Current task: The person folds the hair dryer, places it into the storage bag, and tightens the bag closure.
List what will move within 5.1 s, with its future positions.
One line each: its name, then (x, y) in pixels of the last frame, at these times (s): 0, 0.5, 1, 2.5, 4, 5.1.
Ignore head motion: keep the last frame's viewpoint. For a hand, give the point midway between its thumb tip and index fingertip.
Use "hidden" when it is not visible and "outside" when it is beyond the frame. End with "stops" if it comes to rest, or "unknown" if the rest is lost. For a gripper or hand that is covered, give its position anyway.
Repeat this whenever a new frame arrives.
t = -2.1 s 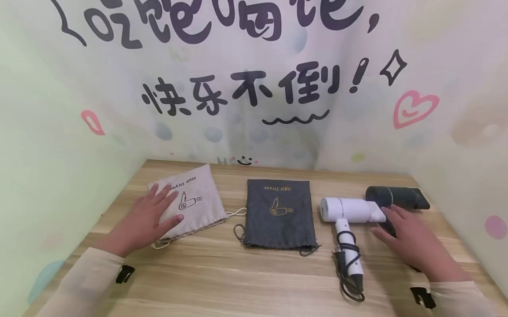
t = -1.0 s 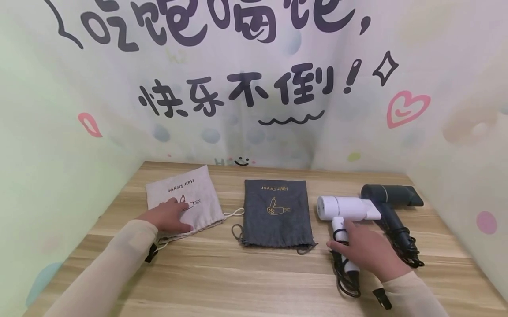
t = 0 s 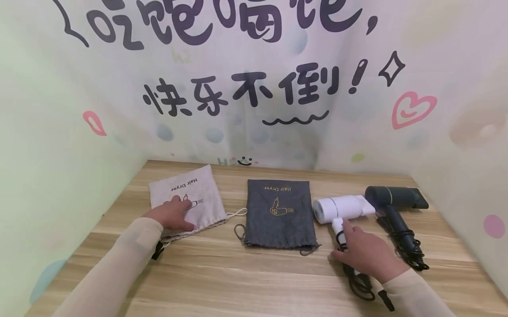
white hair dryer: (341, 222) (340, 219) (338, 216) (324, 200) (293, 198) (276, 189)
left hand: (194, 217) (194, 217) (194, 217) (194, 218) (246, 205) (282, 203)
right hand: (337, 237) (340, 239) (351, 232) (348, 212) (318, 206) (300, 203)

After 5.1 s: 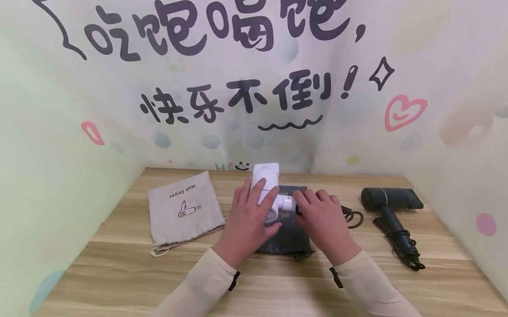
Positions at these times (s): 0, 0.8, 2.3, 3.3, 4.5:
left hand: (277, 207) (275, 205) (272, 210) (271, 213) (270, 215)

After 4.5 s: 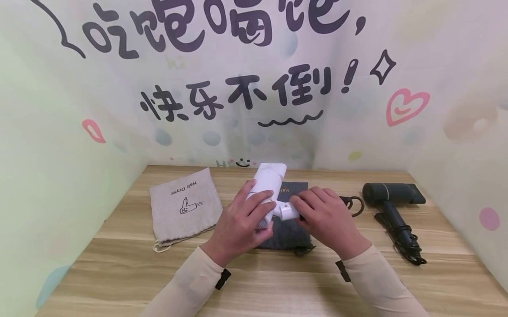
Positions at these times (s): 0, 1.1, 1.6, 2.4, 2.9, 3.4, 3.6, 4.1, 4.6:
white hair dryer: (271, 195) (276, 197) (278, 201) (279, 209) (277, 212) (278, 212) (278, 211) (274, 212) (277, 224)
left hand: (270, 212) (270, 213) (268, 217) (265, 223) (262, 230) (264, 228) (263, 226) (258, 227) (263, 237)
right hand: (294, 208) (291, 213) (290, 216) (283, 221) (280, 226) (281, 226) (280, 225) (289, 227) (293, 240)

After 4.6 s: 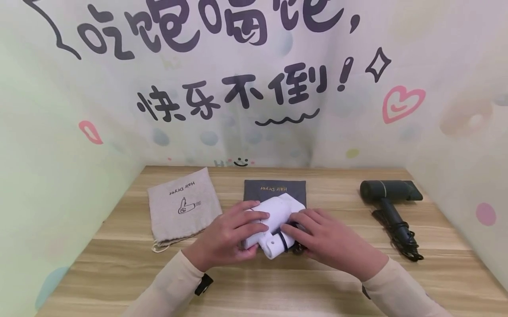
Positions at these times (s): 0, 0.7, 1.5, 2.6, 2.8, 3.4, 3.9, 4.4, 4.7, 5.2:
white hair dryer: (275, 222) (273, 221) (272, 220) (292, 202) (293, 202) (294, 202) (294, 205) (290, 218) (294, 221) (300, 218)
dark gray drawstring bag: (274, 190) (274, 190) (274, 190) (274, 190) (270, 217) (270, 216) (265, 211) (271, 192) (271, 195) (269, 197)
left hand: (260, 235) (258, 235) (258, 232) (260, 244) (258, 240) (254, 225) (259, 211) (264, 208) (263, 205) (266, 210)
right hand: (291, 238) (288, 238) (290, 232) (308, 222) (309, 222) (310, 221) (309, 225) (305, 238) stops

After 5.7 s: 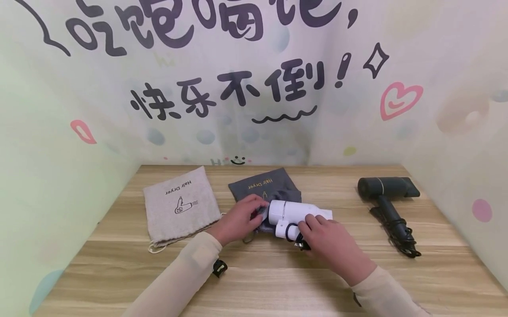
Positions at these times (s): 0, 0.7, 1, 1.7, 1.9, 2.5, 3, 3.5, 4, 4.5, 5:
white hair dryer: (298, 218) (300, 212) (299, 217) (297, 213) (295, 212) (289, 207) (291, 213) (290, 213) (292, 209) (296, 201) (297, 197)
dark gray drawstring bag: (264, 197) (261, 194) (261, 194) (257, 194) stops
left hand: (265, 211) (266, 213) (268, 211) (274, 215) (275, 215) (275, 213) (275, 215) (272, 217) (273, 218) (275, 218) (278, 214)
right hand: (304, 240) (303, 233) (302, 240) (298, 231) (294, 229) (286, 224) (292, 238) (295, 235) (291, 227) (287, 219) (281, 217)

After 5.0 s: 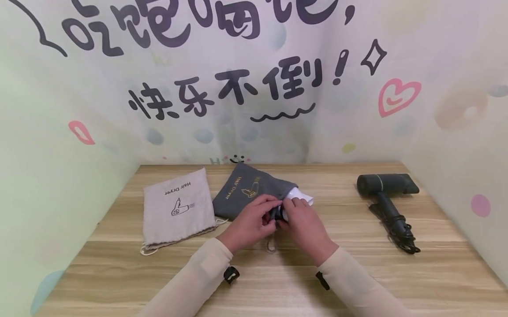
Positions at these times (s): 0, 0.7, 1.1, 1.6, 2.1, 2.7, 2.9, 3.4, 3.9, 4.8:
white hair dryer: (296, 195) (287, 216) (286, 217) (282, 220) (282, 219) (281, 217) (281, 217) (280, 217) hidden hidden
dark gray drawstring bag: (252, 193) (248, 196) (251, 194) (264, 188) (264, 188) (266, 187) (270, 187) (273, 188) stops
left hand: (277, 212) (276, 225) (276, 226) (271, 233) (270, 230) (267, 226) (267, 227) (267, 223) (265, 214) (259, 208)
right hand: (281, 215) (287, 200) (288, 207) (287, 215) (288, 213) (288, 210) (288, 210) (289, 210) (290, 213) (292, 213)

